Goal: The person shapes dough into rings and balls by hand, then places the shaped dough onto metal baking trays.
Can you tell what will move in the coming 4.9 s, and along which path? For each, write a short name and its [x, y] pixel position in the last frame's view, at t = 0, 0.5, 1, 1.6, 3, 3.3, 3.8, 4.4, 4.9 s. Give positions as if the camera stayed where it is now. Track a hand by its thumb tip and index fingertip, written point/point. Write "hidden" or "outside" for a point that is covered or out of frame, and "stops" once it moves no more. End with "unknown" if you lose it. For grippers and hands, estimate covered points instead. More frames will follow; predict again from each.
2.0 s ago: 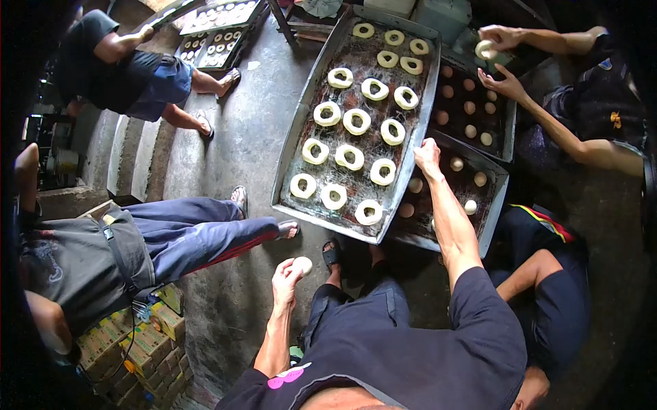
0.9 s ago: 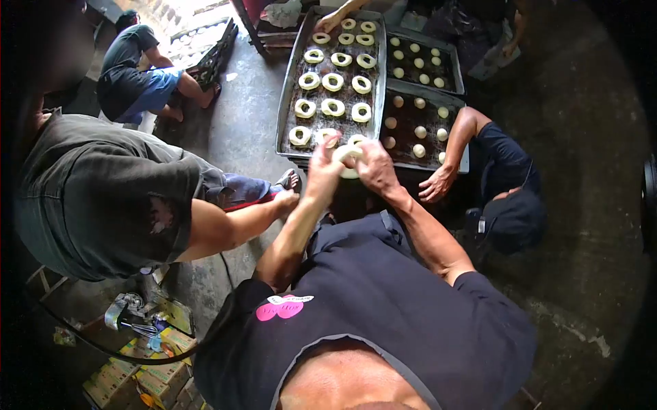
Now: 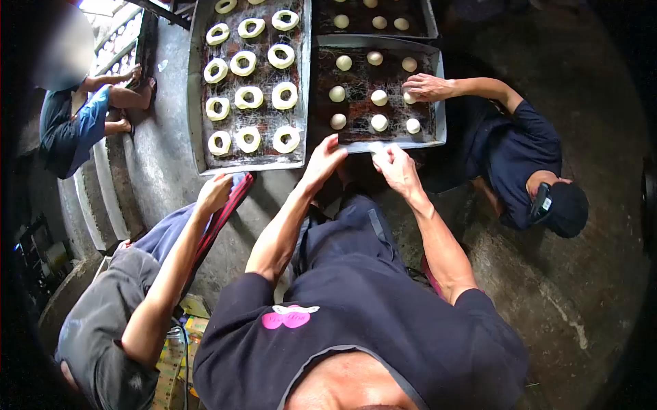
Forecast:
pale dough piece: [378, 152] [353, 122] stops
pale dough piece: [338, 121] [329, 149] [294, 181] [284, 211] [360, 89] [353, 93] stops
pale dough piece: [337, 93] [337, 93] [337, 93] [337, 93] [345, 108] [327, 157] [329, 170] [323, 207] [323, 188]
left hand: [344, 152]/[339, 136] [326, 146]/[317, 136] [288, 187]/[281, 172] [279, 240]/[265, 207] [347, 107]/[340, 106] [326, 159]/[324, 152] [327, 174]/[311, 152] [323, 214]/[321, 201] [307, 187]/[312, 177]
right hand: [378, 156]/[381, 156] [357, 106]/[355, 114] [326, 145]/[324, 136] [284, 211]/[281, 193] [366, 78]/[362, 86] [367, 82]/[373, 81] [335, 179]/[336, 152] [322, 185]/[322, 178] [337, 189]/[336, 186]

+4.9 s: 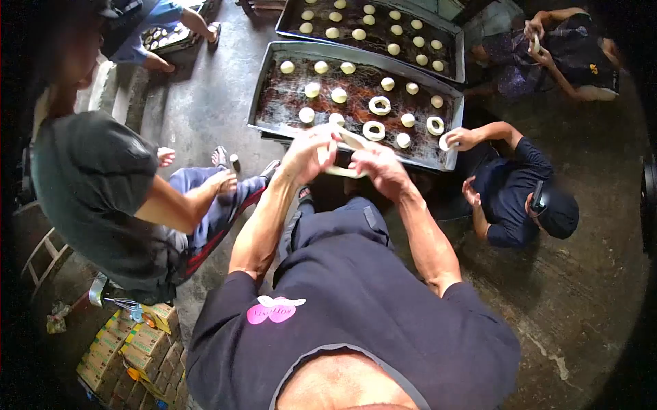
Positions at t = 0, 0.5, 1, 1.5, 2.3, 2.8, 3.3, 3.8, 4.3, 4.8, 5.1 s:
pale dough piece: [342, 152] [416, 106] [390, 76] [386, 81] stops
pale dough piece: [387, 84] [387, 84] [364, 93] [363, 108] [336, 167] [345, 153] [363, 114] [341, 120] stops
pale dough piece: [337, 120] [337, 120] [337, 120] [337, 120] [337, 120] [337, 120] [338, 120] [282, 187] [309, 144] [325, 159] [321, 170]
left hand: [329, 137]/[335, 133] [392, 90]/[389, 88] [363, 91]/[357, 89] [360, 108]/[359, 105] [316, 175]/[317, 157] [327, 134]/[333, 138] [339, 118]/[334, 116] [277, 183]/[278, 180] [302, 143]/[304, 139] [316, 164]/[311, 131] [318, 156]/[321, 152]
right hand: [357, 155]/[356, 155] [419, 102]/[417, 106] [402, 64]/[392, 70] [379, 106]/[374, 105] [338, 155]/[337, 149] [359, 157]/[360, 160] [362, 104]/[364, 116] [348, 114]/[347, 104] [320, 132]/[318, 125] [334, 162]/[335, 150] [338, 171]/[333, 172]

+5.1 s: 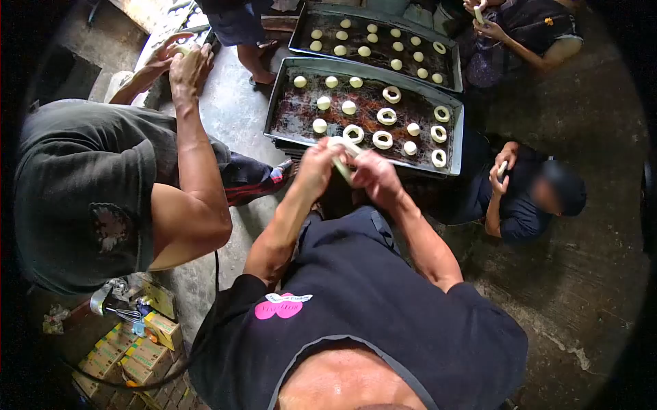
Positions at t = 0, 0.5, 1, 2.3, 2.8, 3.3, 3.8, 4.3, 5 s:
pale dough piece: [344, 159] [371, 142] [371, 103] [354, 107] stops
pale dough piece: [348, 108] [348, 108] [347, 107] [363, 158] [372, 136] [408, 97] [359, 85] stops
pale dough piece: [356, 82] [356, 82] [356, 82] [356, 82] [356, 82] [356, 82] [332, 154] [359, 127] [343, 158]
left hand: [342, 145]/[344, 142] [351, 140]/[354, 144] [348, 105]/[342, 104] [354, 153]/[358, 141] [354, 112]/[359, 116] [354, 75]/[348, 76] [337, 148]/[332, 144] [359, 122]/[357, 118] [331, 140]/[334, 137]
right hand: [359, 159]/[354, 161] [384, 124]/[386, 132] [373, 94]/[371, 100] [376, 145]/[374, 138] [387, 141]/[387, 144] [405, 93]/[409, 96] [369, 73]/[365, 82] [364, 123]/[362, 114] [356, 155]/[353, 156]

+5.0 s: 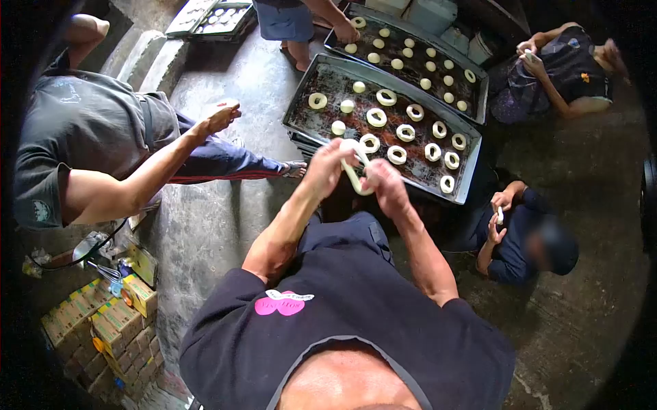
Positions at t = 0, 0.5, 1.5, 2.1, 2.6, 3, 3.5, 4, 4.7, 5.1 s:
pale dough piece: [357, 167] [375, 158] [339, 131] stops
pale dough piece: [338, 127] [338, 127] [321, 171] [353, 157] [374, 147] [390, 112] [347, 103] stops
pale dough piece: [347, 106] [347, 106] [347, 106] [347, 106] [347, 106] [346, 105] [315, 151] [350, 139] [378, 164] [362, 149]
left hand: [351, 148]/[354, 146] [361, 143]/[367, 143] [318, 167]/[315, 161] [345, 152]/[345, 126] [371, 144]/[371, 146] [350, 102]/[344, 99] [318, 143]/[312, 141] [350, 133]/[343, 124] [370, 165]/[374, 153] [347, 135]/[352, 137]
right hand: [372, 168]/[369, 168] [388, 144]/[390, 147] [351, 131]/[350, 128] [362, 164]/[364, 156] [380, 133]/[375, 129] [386, 110]/[394, 109] [353, 89]/[349, 98] [357, 136]/[357, 125] [393, 145]/[390, 142] [375, 148]/[379, 155]

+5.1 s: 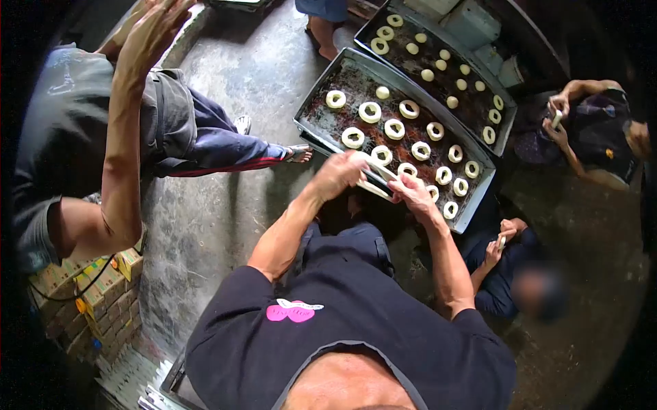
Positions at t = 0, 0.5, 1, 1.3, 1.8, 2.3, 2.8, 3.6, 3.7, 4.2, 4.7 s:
pale dough piece: [376, 177] [321, 114] [324, 120] stops
pale dough piece: [383, 92] [383, 92] [383, 93] [360, 125] [381, 178] [376, 162] [383, 92] stops
pale dough piece: [427, 75] [427, 75] [427, 75] [427, 75] [427, 75] [427, 75] [427, 75] [405, 122] [398, 151] [373, 183] [387, 162]
left hand: [364, 163]/[368, 165] [288, 200]/[285, 197] [308, 203]/[305, 199] [344, 142]/[339, 135] [378, 184]/[384, 158] [361, 156]/[365, 151] [301, 215]/[297, 213] [374, 160]/[369, 151] [389, 160]/[384, 151] [374, 193]/[377, 162] [371, 166]/[374, 159]
right hand: [390, 181]/[392, 187] [330, 102]/[330, 111] [385, 92]/[391, 90] [363, 122]/[366, 116] [392, 183]/[396, 173] [397, 155]/[396, 160] [393, 83]/[391, 86] [411, 119]/[412, 115] [404, 150]/[403, 143] [385, 196]/[391, 182] [407, 158]/[409, 163]

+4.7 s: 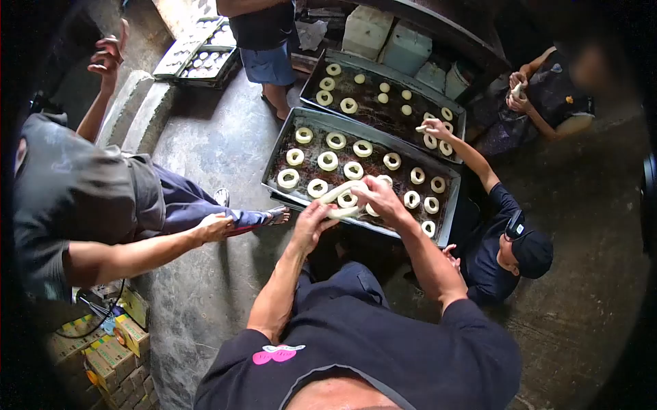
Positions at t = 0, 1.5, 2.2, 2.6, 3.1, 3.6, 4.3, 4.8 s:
pale dough piece: [344, 200] [377, 116] stops
pale dough piece: [383, 98] [349, 206] [310, 233] [338, 205] [381, 95] stops
pale dough piece: [385, 87] [385, 87] [385, 87] [385, 87] [385, 87] [384, 86] [338, 210] [317, 248]
left hand: [325, 205]/[329, 199] [348, 201]/[344, 190] [300, 225]/[301, 223] [312, 198]/[317, 198] [289, 255]/[286, 254] [312, 248]/[308, 248] [336, 207]/[334, 198] [307, 253]/[309, 229]
right hand: [353, 189]/[358, 193] [353, 199]/[356, 192] [327, 239]/[325, 232] [355, 198]/[357, 200] [388, 83]/[383, 91] [386, 84]/[389, 86] [339, 213]/[339, 201] [330, 235]/[326, 228]

